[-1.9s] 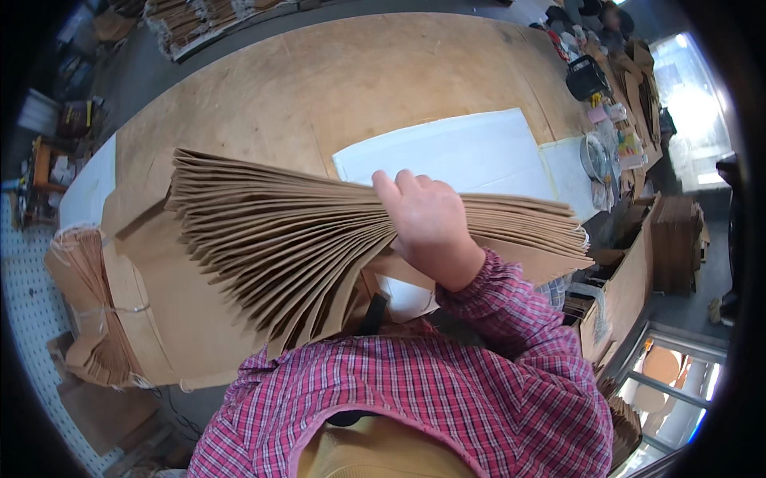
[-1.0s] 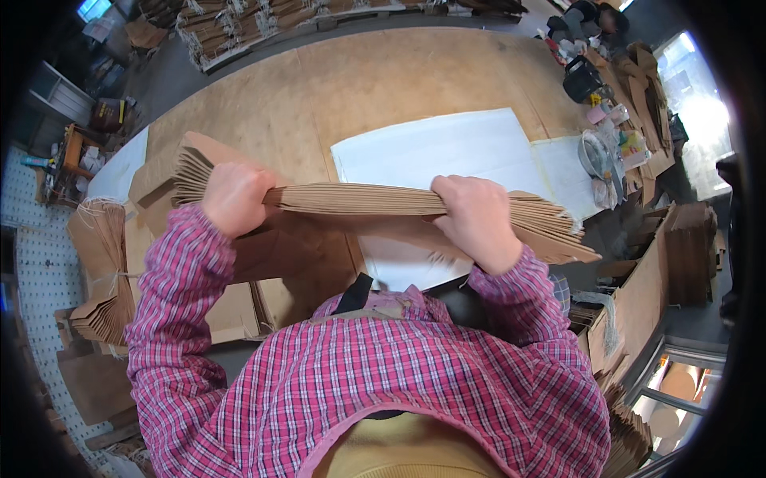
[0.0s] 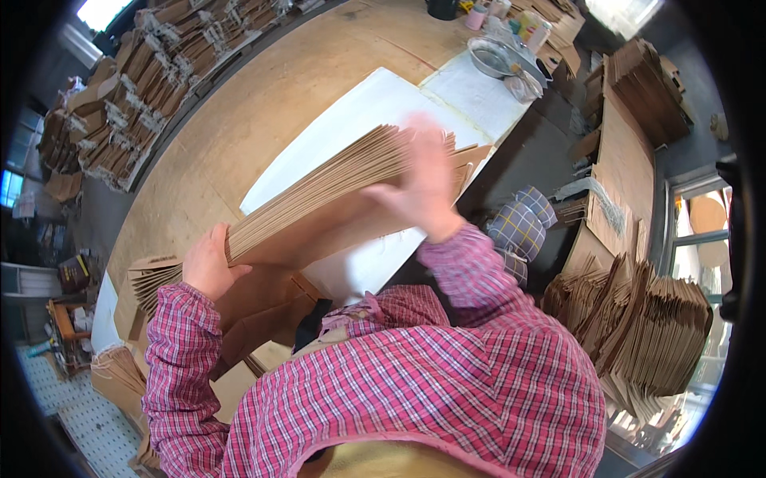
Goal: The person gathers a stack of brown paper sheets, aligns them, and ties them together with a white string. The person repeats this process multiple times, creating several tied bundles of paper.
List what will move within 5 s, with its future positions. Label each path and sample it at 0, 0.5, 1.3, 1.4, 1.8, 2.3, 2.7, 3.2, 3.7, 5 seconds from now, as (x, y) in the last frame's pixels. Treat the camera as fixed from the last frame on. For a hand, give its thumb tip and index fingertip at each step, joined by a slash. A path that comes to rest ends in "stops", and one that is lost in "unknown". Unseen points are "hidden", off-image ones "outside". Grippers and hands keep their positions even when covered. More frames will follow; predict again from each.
stack of brown paper bags: (314, 213) (309, 205) (294, 207) (290, 209) (289, 198) (290, 214) (287, 211) (289, 200) (289, 214) (293, 213)
left hand: (243, 269)/(225, 229) (254, 253)/(231, 206) (249, 251)/(222, 190) (249, 251)/(222, 189) (252, 251)/(222, 190) (255, 257)/(228, 188) (254, 254)/(231, 187) (253, 253)/(232, 186) (253, 253)/(226, 184) (255, 245)/(234, 224)
right hand: (383, 185)/(412, 136) (386, 193)/(388, 141) (401, 116)/(376, 118) (416, 110)/(393, 103) (367, 149)/(369, 122) (364, 170)/(358, 177) (385, 156)/(385, 150) (398, 153)/(384, 141) (376, 171)/(370, 173) (430, 148)/(431, 118)

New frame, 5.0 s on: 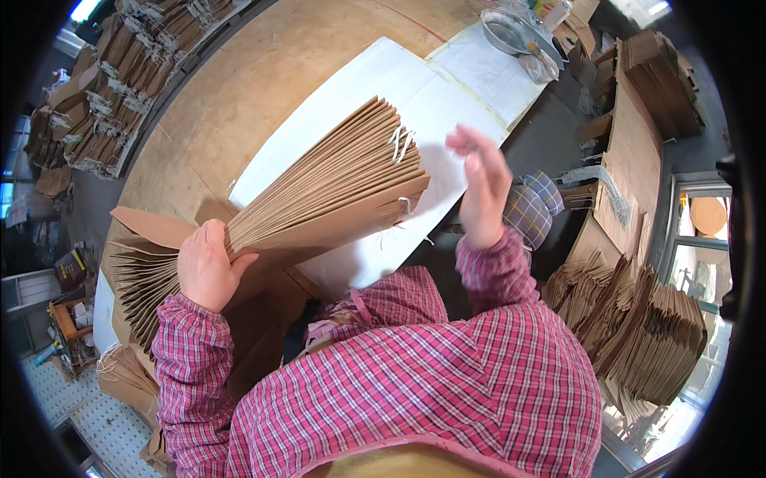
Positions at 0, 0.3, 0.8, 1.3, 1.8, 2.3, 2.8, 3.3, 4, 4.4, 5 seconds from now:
stack of brown paper bags: (287, 217) (267, 228) (227, 285) (290, 273) (269, 267) (244, 280) (253, 290) (258, 295) (260, 296) (250, 287) (222, 321)
left hand: (247, 256)/(222, 238) (253, 250)/(230, 232) (165, 322)/(168, 314) (232, 296)/(218, 278) (253, 345)/(181, 332) (285, 359)/(218, 329) (190, 338)/(196, 292) (166, 287)/(186, 247) (160, 241)/(190, 207) (181, 370)/(197, 362) (227, 412)/(235, 385)
right hand: (453, 156)/(453, 114) (306, 250)/(262, 202) (292, 235)/(282, 224) (412, 214)/(408, 198) (252, 255)/(233, 236) (264, 280)/(239, 260) (269, 296)/(242, 265) (275, 303)/(247, 272) (271, 309)/(237, 272) (259, 288)/(228, 257) (255, 285)/(225, 257)

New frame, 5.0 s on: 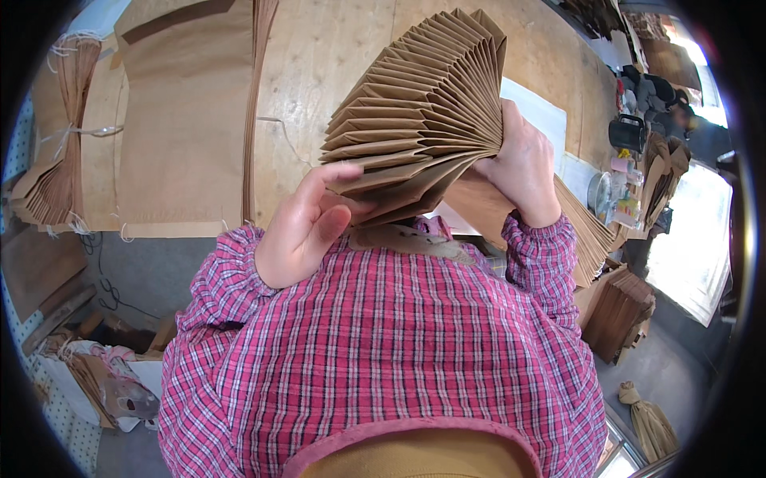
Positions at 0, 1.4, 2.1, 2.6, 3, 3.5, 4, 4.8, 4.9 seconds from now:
stack of brown paper bags: (464, 137) (466, 144) (464, 146) (466, 151) (464, 155) (463, 160) (520, 197) (471, 204) (471, 236)
left hand: (345, 208)/(355, 185) (382, 126)/(378, 109) (402, 102)/(400, 86) (411, 85)/(399, 84) (429, 82)/(427, 69) (441, 68)/(436, 60) (463, 174)/(514, 116) (396, 196)/(404, 172) (429, 197)/(427, 149)
right hand: (472, 144)/(493, 110) (466, 150)/(492, 119) (466, 157)/(492, 122) (467, 162)/(491, 126) (466, 163)/(490, 127) (467, 168)/(487, 134) (458, 160)/(471, 138) (448, 190)/(432, 193) (436, 234)/(422, 238)

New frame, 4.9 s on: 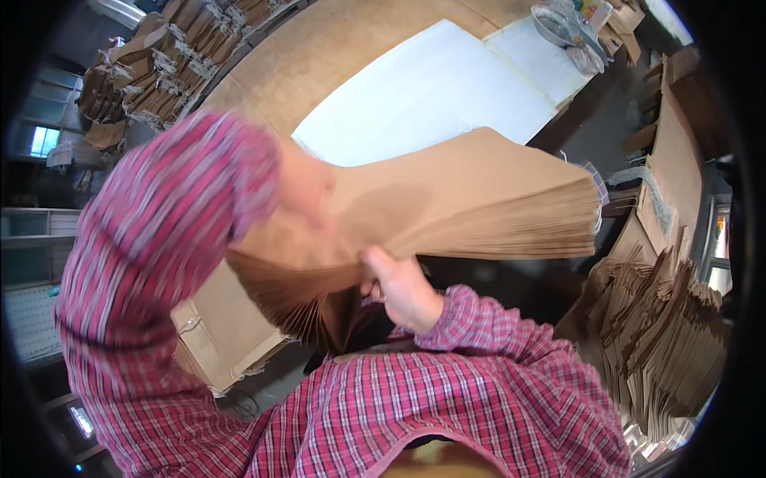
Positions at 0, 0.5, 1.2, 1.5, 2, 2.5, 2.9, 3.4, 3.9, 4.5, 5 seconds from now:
stack of brown paper bags: (401, 215) (459, 243) (188, 326) (159, 318) (211, 284) (220, 290) (223, 295) (229, 296) (198, 280) (175, 285) (170, 303)
left hand: (332, 224)/(321, 184) (372, 194)/(352, 204) (60, 233)/(84, 229) (110, 334)/(124, 320) (177, 317)/(185, 305) (192, 326)/(201, 320) (199, 331)/(206, 322) (214, 340)/(221, 332) (164, 322)/(163, 312) (166, 321)/(138, 298) (174, 319)/(165, 305)
right hand: (359, 246)/(356, 258) (395, 337)/(378, 314) (213, 375)/(206, 323) (156, 278)/(160, 265) (242, 243)/(245, 247) (248, 250)/(251, 254) (256, 262)/(257, 267) (266, 265)/(268, 267) (201, 234)/(211, 209) (194, 256)/(182, 236) (168, 281)/(161, 274)

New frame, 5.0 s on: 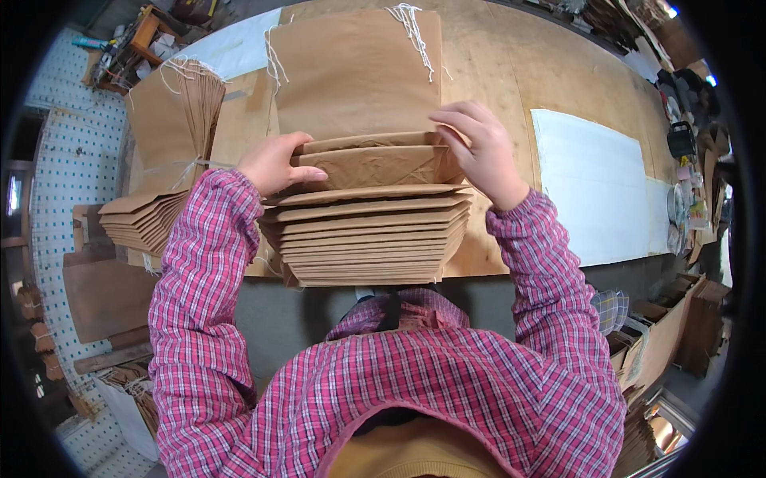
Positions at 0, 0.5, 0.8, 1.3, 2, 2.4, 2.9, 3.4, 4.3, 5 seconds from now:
stack of brown paper bags: (361, 153) (356, 166) (363, 168) (361, 176) (365, 149) (372, 145) (390, 140) (402, 131) stops
white plastic tying string: (468, 205) (468, 205) (468, 205) (468, 205) (468, 205) (468, 205) (468, 205) (454, 155) (490, 136) (507, 139)
left hand: (322, 175)/(309, 146) (340, 251)/(335, 215) (339, 251)/(327, 216) (301, 223)/(287, 210) (298, 249)/(282, 230) (286, 161)/(268, 165) (280, 164)/(269, 171) (253, 189)/(255, 181) (197, 179)/(187, 188) (409, 150)/(411, 151)
right hand: (435, 135)/(434, 117) (397, 249)/(399, 226) (360, 240)/(362, 208) (446, 218)/(455, 201) (435, 242)/(449, 220) (411, 160)/(436, 157) (397, 166)/(430, 156) (444, 179)/(448, 178) (438, 164)/(437, 164) (428, 162)/(424, 160)

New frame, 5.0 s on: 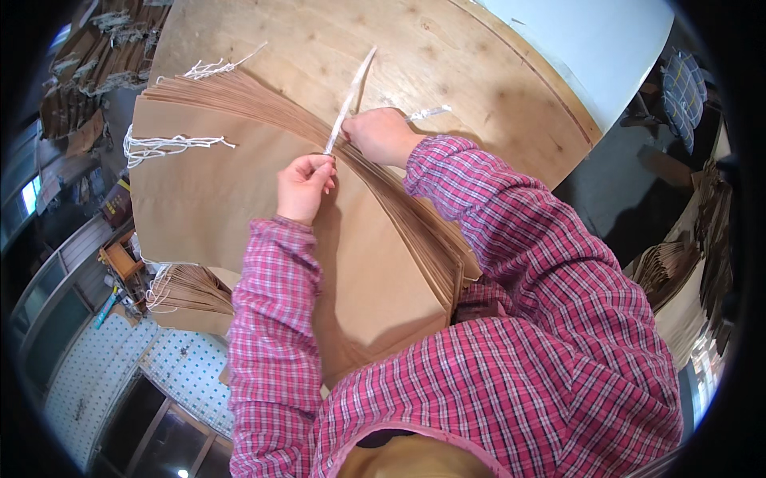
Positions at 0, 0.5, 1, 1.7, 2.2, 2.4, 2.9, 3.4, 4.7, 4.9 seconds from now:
stack of brown paper bags: (287, 209) (287, 209) (287, 209) (287, 209) (287, 209) (287, 209) (257, 221) (279, 217) stops
white plastic tying string: (335, 137) (321, 159) (309, 157) (330, 166) (328, 173) (335, 170) (310, 219) (361, 206) (345, 167) (337, 157)
left hand: (327, 163)/(330, 157) (324, 167)/(319, 160) (318, 152)/(329, 154) (327, 171)/(326, 166) (288, 174)/(300, 203) (302, 173)/(315, 201) (295, 225)/(301, 257) (274, 228)/(293, 252) (347, 168)/(343, 175) (338, 156)/(344, 172)
right hand: (360, 139)/(354, 139) (322, 166)/(323, 163) (315, 156)/(329, 155) (324, 150)/(326, 154) (332, 146)/(345, 147) (358, 151)/(370, 149) (290, 212)/(308, 220) (311, 182)/(347, 184) (309, 141)/(326, 160) (335, 153)/(342, 155)

